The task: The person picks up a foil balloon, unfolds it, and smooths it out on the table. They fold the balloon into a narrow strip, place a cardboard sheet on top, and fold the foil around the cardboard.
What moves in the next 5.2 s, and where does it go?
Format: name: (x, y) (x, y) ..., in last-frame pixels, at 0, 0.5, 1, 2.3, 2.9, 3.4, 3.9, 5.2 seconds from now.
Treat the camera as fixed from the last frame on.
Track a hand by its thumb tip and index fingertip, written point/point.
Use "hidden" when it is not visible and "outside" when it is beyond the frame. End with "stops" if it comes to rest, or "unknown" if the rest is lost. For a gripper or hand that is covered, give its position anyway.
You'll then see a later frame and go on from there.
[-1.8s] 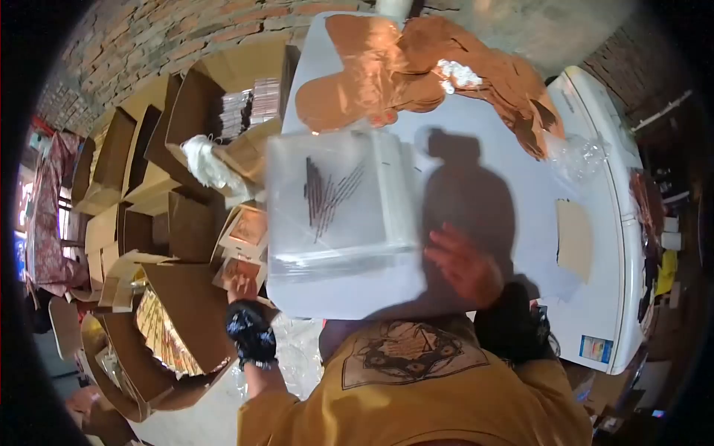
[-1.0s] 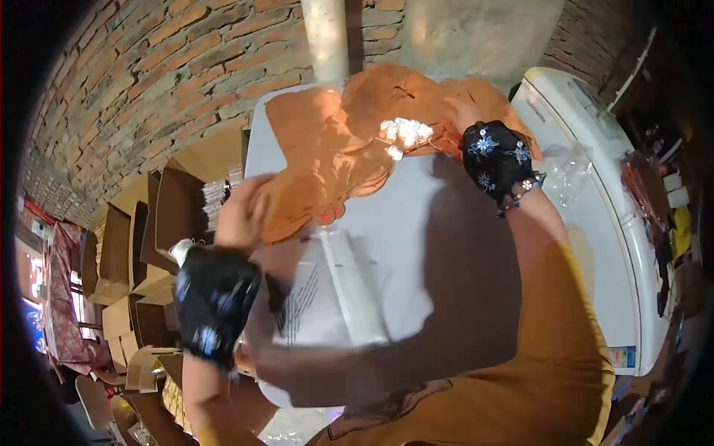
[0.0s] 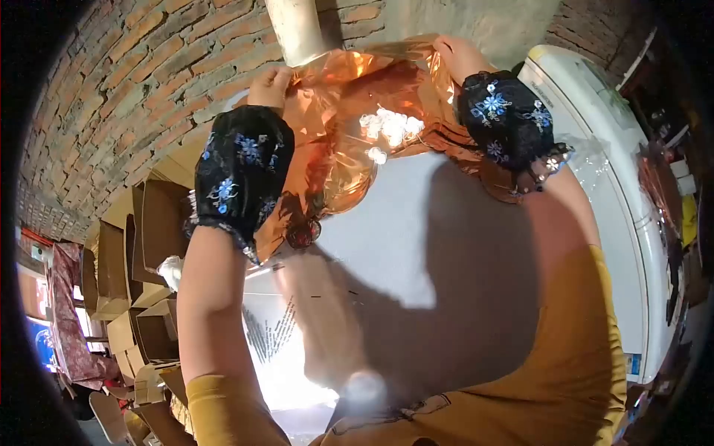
copper foil letter A balloon: (363, 72) (403, 229) (413, 302) (413, 315) (402, 322) stops
copper foil balloon with red valve: (272, 171) (272, 171) (272, 171) (272, 171) (272, 171) (269, 194) (277, 184) (279, 176)
left hand: (289, 68)/(295, 73) (303, 345)/(301, 315) (345, 400)/(338, 373) (334, 423)/(330, 404) (211, 258)/(214, 252) (213, 236)/(215, 236) (242, 227)/(242, 222) (236, 201)/(220, 200)
right hand: (435, 42)/(438, 42) (518, 242)/(514, 229) (500, 299)/(510, 272) (515, 277)/(525, 278) (259, 235)/(262, 220) (259, 213)/(267, 208) (266, 183)/(271, 186) (271, 193)/(276, 192)

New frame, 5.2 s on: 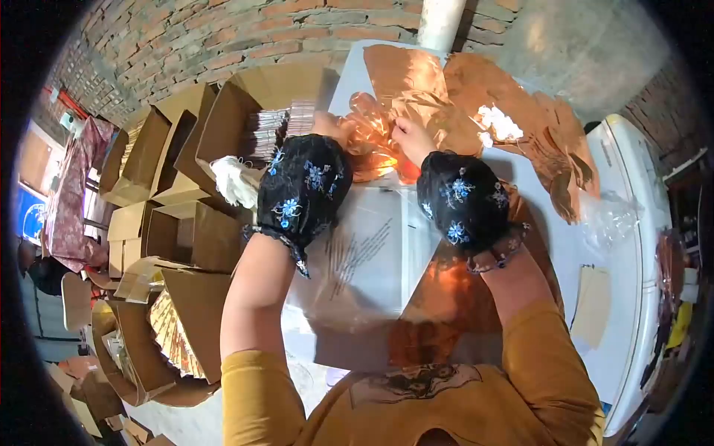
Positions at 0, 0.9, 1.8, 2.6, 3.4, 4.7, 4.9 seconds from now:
copper foil balloon with red valve: (385, 123) (388, 123) (403, 113) (505, 14) (587, 57) (478, 298) (487, 291)
left hand: (354, 122)/(333, 116) (352, 103)/(355, 114) (380, 140)/(373, 125) (388, 152)/(379, 135) (390, 148)/(382, 130) (441, 262)/(453, 244) (472, 250)/(481, 231)
right hand: (388, 130)/(389, 132) (386, 127)/(381, 127) (403, 109)/(402, 109) outside unknown

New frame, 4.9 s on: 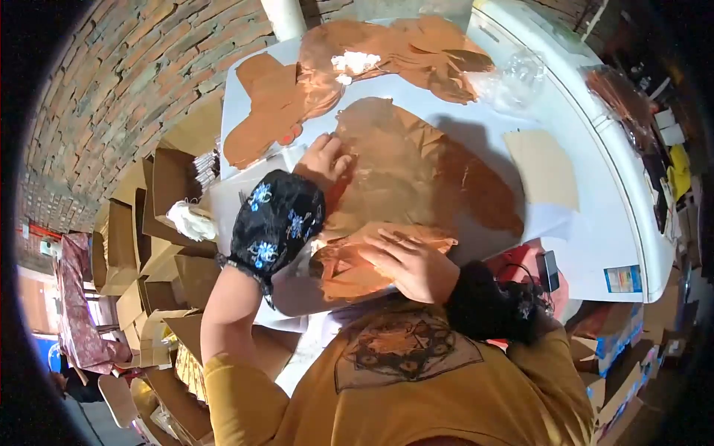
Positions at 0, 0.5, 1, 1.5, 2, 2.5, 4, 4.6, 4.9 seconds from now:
copper foil balloon with red valve: (385, 192) (389, 193) (383, 203) (402, 201) (388, 190) (386, 192) (392, 192) stops
left hand: (348, 163)/(348, 144) (359, 141)/(358, 118) (361, 134)/(361, 113) (370, 230)/(374, 191) (398, 290)/(403, 246) (405, 283)/(412, 250) (408, 275)/(422, 253) (397, 277)/(413, 255) (398, 278)/(410, 255)
right hand: (387, 273)/(366, 252) (385, 318)/(365, 264) (434, 241)/(429, 212) (476, 230)/(472, 216) (466, 244)/(465, 226) (472, 243)/(469, 228) stops

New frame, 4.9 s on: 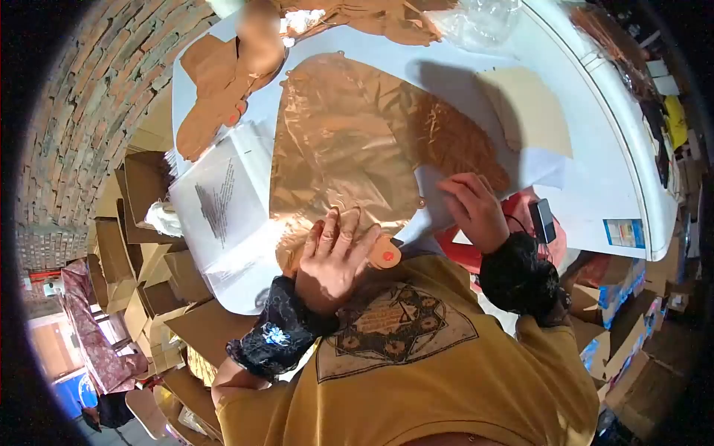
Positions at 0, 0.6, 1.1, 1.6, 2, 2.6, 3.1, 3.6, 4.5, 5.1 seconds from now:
copper foil balloon with red valve: (344, 154) (341, 155) (335, 147) (333, 130) (323, 150) hidden hidden hidden hidden hidden
copper foil balloon: hidden (398, 9) (398, 9) (398, 7) (358, 2) (316, 152) (323, 159) (335, 163) (342, 164) (350, 174)
left hand: (365, 251)/(374, 225) (348, 263)/(367, 233) (371, 268)/(389, 236) (343, 248)/(352, 210) (319, 244)/(316, 210) (311, 252)/(304, 221) (301, 250)/(295, 218) (330, 254)/(327, 230) (309, 243)/(318, 230) (287, 257)/(306, 245)
right hand: (449, 200)/(444, 186) (448, 200)/(441, 185) (394, 26)/(394, 11) outside (366, 30)/(364, 34) (342, 243)/(340, 230) (341, 239)/(341, 232) (343, 254)/(347, 240) (409, 239)/(404, 223) (394, 250)/(382, 227)

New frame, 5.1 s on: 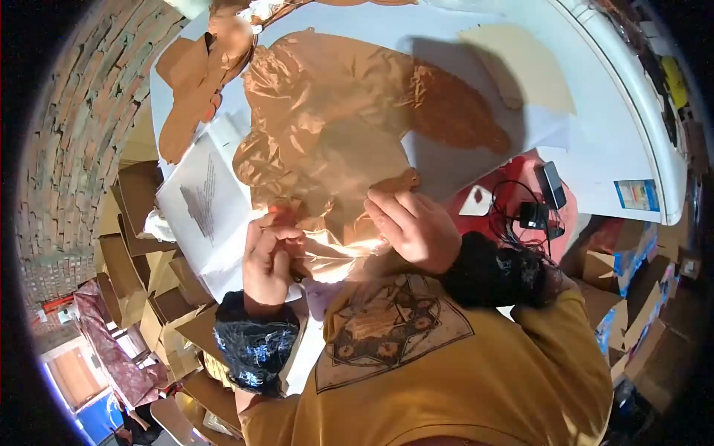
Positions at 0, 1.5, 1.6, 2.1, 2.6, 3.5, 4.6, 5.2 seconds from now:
copper foil balloon: (329, 151) (334, 132) (336, 132) (336, 131) (340, 130) (333, 146) (295, 134) (286, 140)
left hand: (275, 249)/(293, 233) (285, 215)/(307, 193) (283, 214)/(305, 192) (285, 216)/(303, 192) (286, 212)/(306, 192) (291, 234)/(311, 200) (367, 179)/(352, 154) (363, 185)/(351, 157)
right hand: (388, 229)/(371, 204) (384, 224)/(373, 196) (383, 225)/(373, 198) (385, 219)/(372, 193) (387, 227)/(373, 197) (455, 145)/(440, 124) (342, 131)/(327, 119) (328, 134)/(322, 124)

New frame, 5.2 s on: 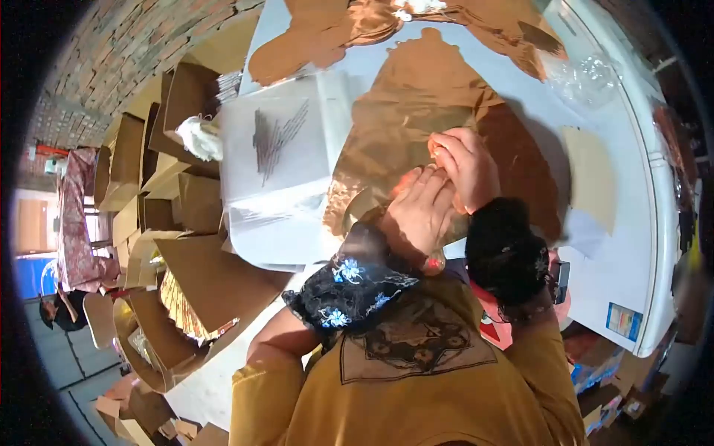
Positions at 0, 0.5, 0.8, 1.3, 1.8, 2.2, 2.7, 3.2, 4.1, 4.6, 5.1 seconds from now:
copper foil balloon: (407, 134) (403, 161) (403, 159) (429, 145) (445, 137) (443, 142) (445, 141) (442, 144) (453, 145) (449, 152) (451, 154)
left hand: (450, 211)/(454, 183) (308, 234)/(306, 223) (322, 220)/(323, 222) (391, 214)/(386, 211) (454, 200)/(444, 200) (407, 170)/(426, 150) (421, 163)/(430, 136) (434, 171)/(427, 138) (437, 177)/(438, 142) (440, 176)/(439, 141) (442, 179)/(444, 145)
right hand: (439, 150)/(439, 139) (440, 150)/(436, 140) (437, 150)/(435, 140) (442, 152)/(440, 142) (450, 157)/(446, 139) (448, 156)/(444, 141) (448, 155)/(442, 141) (447, 152)/(440, 140) (461, 230)/(464, 210) (449, 257)/(444, 230) (466, 247)/(465, 238)

